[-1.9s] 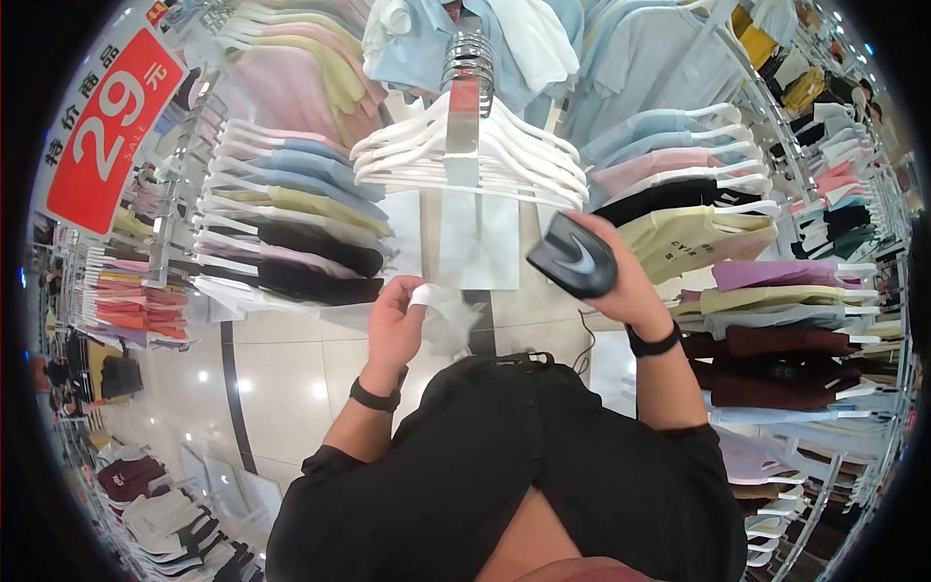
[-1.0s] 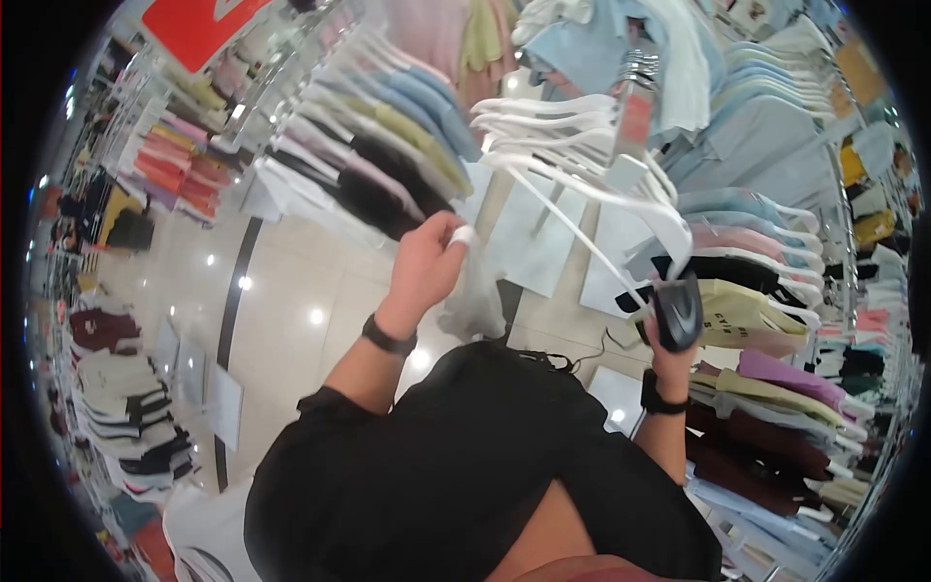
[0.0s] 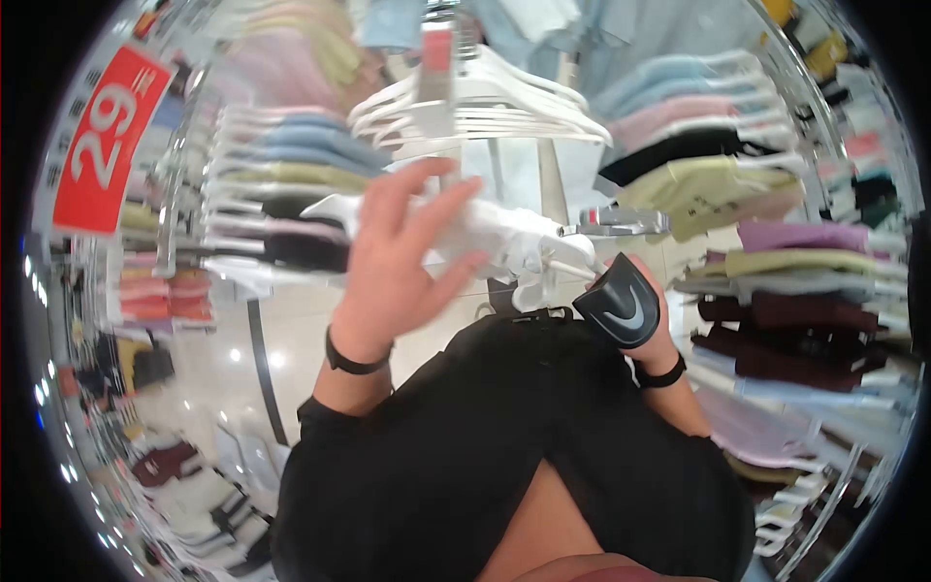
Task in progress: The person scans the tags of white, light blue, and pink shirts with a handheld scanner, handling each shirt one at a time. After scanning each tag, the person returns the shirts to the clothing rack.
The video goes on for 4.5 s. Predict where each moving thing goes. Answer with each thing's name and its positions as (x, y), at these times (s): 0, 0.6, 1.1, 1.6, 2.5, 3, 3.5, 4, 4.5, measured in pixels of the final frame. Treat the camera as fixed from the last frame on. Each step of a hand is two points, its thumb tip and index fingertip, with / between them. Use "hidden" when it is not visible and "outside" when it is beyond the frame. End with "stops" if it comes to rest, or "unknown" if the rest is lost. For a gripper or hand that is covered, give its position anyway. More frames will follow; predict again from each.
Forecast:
black handheld barcode scanner: (620, 304) (674, 256) (578, 232) (628, 245) (651, 286) (608, 296) (636, 274) (615, 281) (684, 289)
white T-shirt with black lettering: (487, 242) (509, 251) (497, 269) (514, 292) (522, 283) (493, 284) (496, 288) (503, 272) (520, 271)
white plastic hanger: (502, 233) (560, 229) (569, 270) (525, 272) (530, 258) (506, 257) (533, 232) (515, 238) (499, 222)
left hand: (464, 242)/(474, 196) (462, 244)/(457, 227) (459, 275)/(464, 256) (425, 296)/(426, 281) (442, 282)/(441, 268) (434, 287)/(434, 271) (398, 276)/(404, 247) (443, 267)/(439, 258) (409, 254)/(404, 249)
right hand: (590, 310)/(602, 278) (645, 272)/(653, 265) (573, 259)/(579, 234) (617, 281)/(620, 268) (622, 312)/(640, 276) (594, 329)/(603, 271) (619, 313)/(632, 250) (602, 310)/(615, 251) (653, 316)/(671, 253)

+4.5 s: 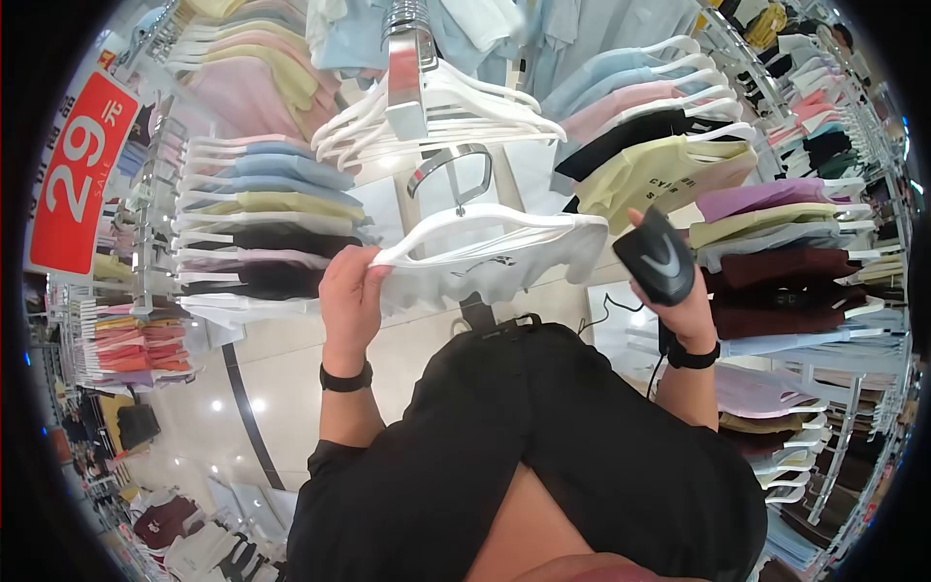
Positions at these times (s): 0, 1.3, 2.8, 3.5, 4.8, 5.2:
black handheld barcode scanner: (656, 258) (606, 257) (650, 315) (709, 259) (558, 83) (515, 91)
white T-shirt with black lettering: (498, 265) (473, 243) (511, 254) (581, 199) (475, 101) (375, 125)
white plastic hanger: (473, 220) (485, 197) (546, 239) (611, 195) (458, 71) (406, 87)
bunch of empty white hangers: (436, 116) (436, 116) (436, 116) (443, 126) (432, 172) (435, 167)
left hand: (388, 263)/(383, 258) (372, 229)/(372, 207) (411, 214)/(409, 178) (405, 120)/(392, 75) (371, 168)/(387, 110) (377, 167)/(391, 110)
right hand: (632, 288)/(638, 227) (577, 283)/(595, 228) (624, 323)/(645, 287) (687, 270)/(702, 235) (553, 112)/(557, 88) (522, 127)/(515, 96)

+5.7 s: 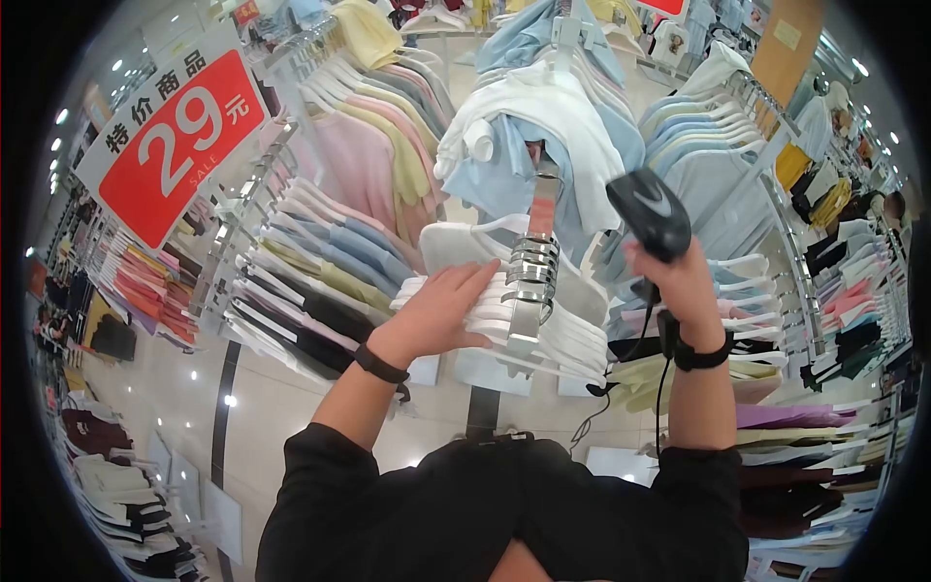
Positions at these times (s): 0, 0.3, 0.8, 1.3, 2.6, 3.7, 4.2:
black handheld barcode scanner: (650, 215) (606, 112) (581, 104) (588, 116) (603, 479) (609, 568) (609, 574)
white T-shirt with cat print: (535, 113) (535, 113) (511, 99) (527, 92) (524, 537) (554, 556) (557, 560)
left hand: (482, 336)/(498, 261) (474, 297)/(474, 241) (465, 158)/(457, 128) (486, 96)/(483, 88) outside (538, 533)/(557, 496) (550, 528)/(561, 498)
right hand: (629, 251)/(633, 240) (584, 156)/(601, 139) (560, 140)/(580, 126) (571, 151)/(594, 138) (573, 475)/(602, 444) (592, 573)/(585, 558) (601, 579)/(578, 557)

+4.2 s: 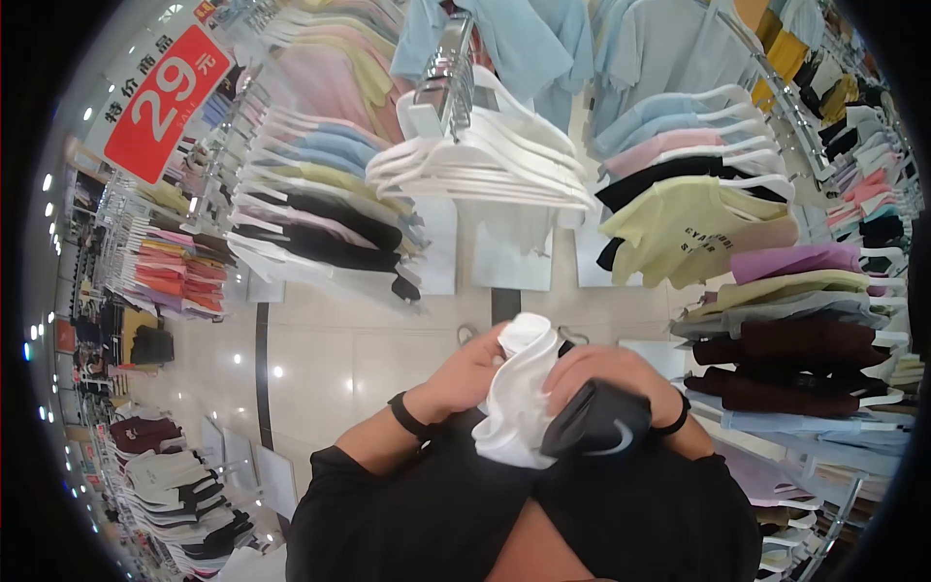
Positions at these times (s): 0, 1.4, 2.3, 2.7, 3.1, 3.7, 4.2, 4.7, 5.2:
black handheld barcode scanner: (598, 422) (656, 203) (580, 330) (568, 216) (527, 220) (531, 267) (530, 252) (540, 244) (542, 242)
white T-shirt with cat print: (521, 393) (527, 271) (493, 336) (486, 335) (461, 343) (471, 343) (490, 346) stops
white plastic hanger: (473, 169) (473, 169) (473, 169) (467, 167) (460, 172) (452, 188) (447, 182) (460, 177) (462, 177)
left hand: (529, 369)/(541, 335) (444, 227)/(446, 212) (449, 323)/(453, 313) (458, 336)/(462, 330) (437, 343)/(443, 337) (444, 337)/(451, 330) (443, 346)/(450, 336) stops
right hand: (586, 428)/(555, 396) (628, 241)/(638, 222) (580, 362)/(570, 319) (569, 245)/(567, 203) (530, 249)/(526, 216) (533, 307)/(528, 260) (533, 284)/(531, 253) (556, 267)/(556, 238) (555, 263)/(557, 234)

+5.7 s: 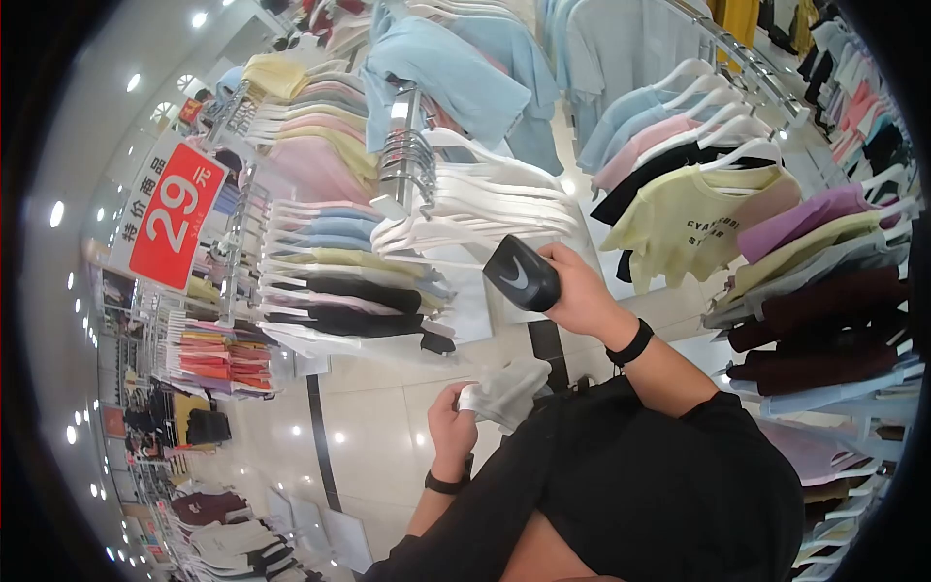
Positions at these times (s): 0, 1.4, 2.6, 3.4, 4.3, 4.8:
black handheld barcode scanner: (522, 274) (673, 327) (647, 340) (554, 321) (636, 335) (640, 367)
white T-shirt with cat print: (505, 393) (437, 382) (485, 362) (476, 396) (516, 372) (511, 377)
white plastic hanger: (451, 242) (549, 296) (520, 317) (501, 375) (498, 350) (499, 348)
left hand: (472, 393)/(474, 386) (393, 343)/(398, 335) (436, 361)/(432, 342) (428, 408)/(427, 386) (446, 396)/(444, 379) (447, 394)/(449, 370)
right hand: (536, 300)/(528, 275) (647, 356)/(652, 312) (615, 376)/(612, 336) (552, 356)/(550, 335) (624, 378)/(620, 345) (629, 386)/(619, 347)

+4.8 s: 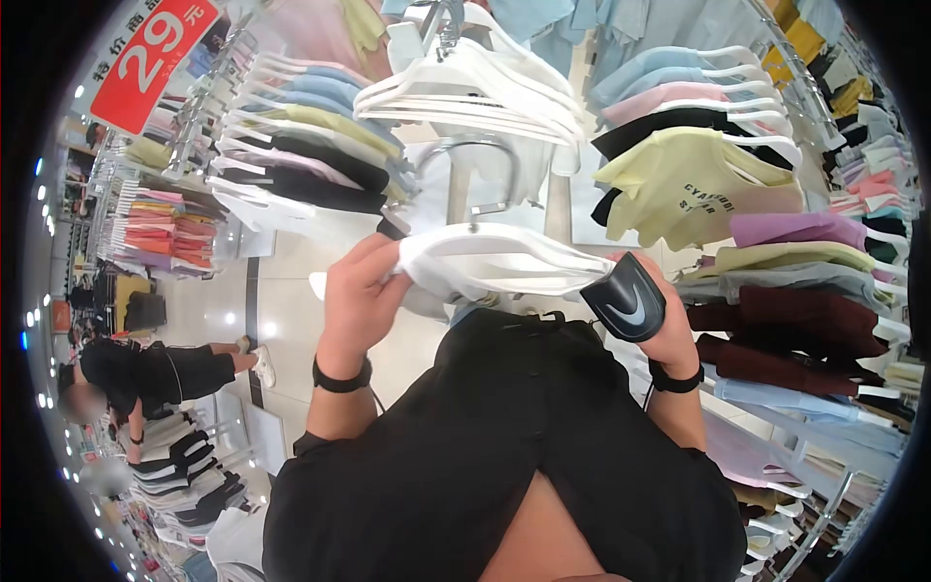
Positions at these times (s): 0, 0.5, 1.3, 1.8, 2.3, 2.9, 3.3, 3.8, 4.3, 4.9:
black handheld barcode scanner: (626, 298) (628, 266) (532, 251) (512, 259) (632, 276) (676, 249) (655, 176) (558, 61) (584, 68) (611, 191)
white T-shirt with cat print: (487, 269) (485, 236) (455, 207) (438, 215) (520, 210) (610, 201) (580, 148) (496, 66) (514, 75) (514, 75)
white plastic hanger: (473, 240) (524, 183) (443, 160) (416, 173) (532, 169) (631, 165) (598, 109) (488, 21) (479, 32) (479, 32)
bunch of empty white hangers: (468, 90) (468, 90) (468, 90) (468, 90) (467, 102) (474, 137) (456, 137) (458, 120) (475, 117) (474, 120)
left hand: (408, 275)/(418, 245) (387, 226)/(389, 186) (381, 184)/(378, 174) (368, 198)/(373, 176) (397, 102)/(377, 52) (406, 89)/(419, 66) (407, 87)/(414, 72) (393, 81)/(416, 51) (397, 96)/(409, 51) (434, 235)/(432, 225)
right hand: (610, 316)/(609, 270) (607, 274)/(620, 231) (517, 267)/(534, 218) (498, 273)/(511, 230) (604, 292)/(632, 251) (660, 265)/(685, 230) (642, 196)/(654, 155) (560, 90)/(560, 55) (566, 98)/(580, 78) (596, 208)/(604, 201)

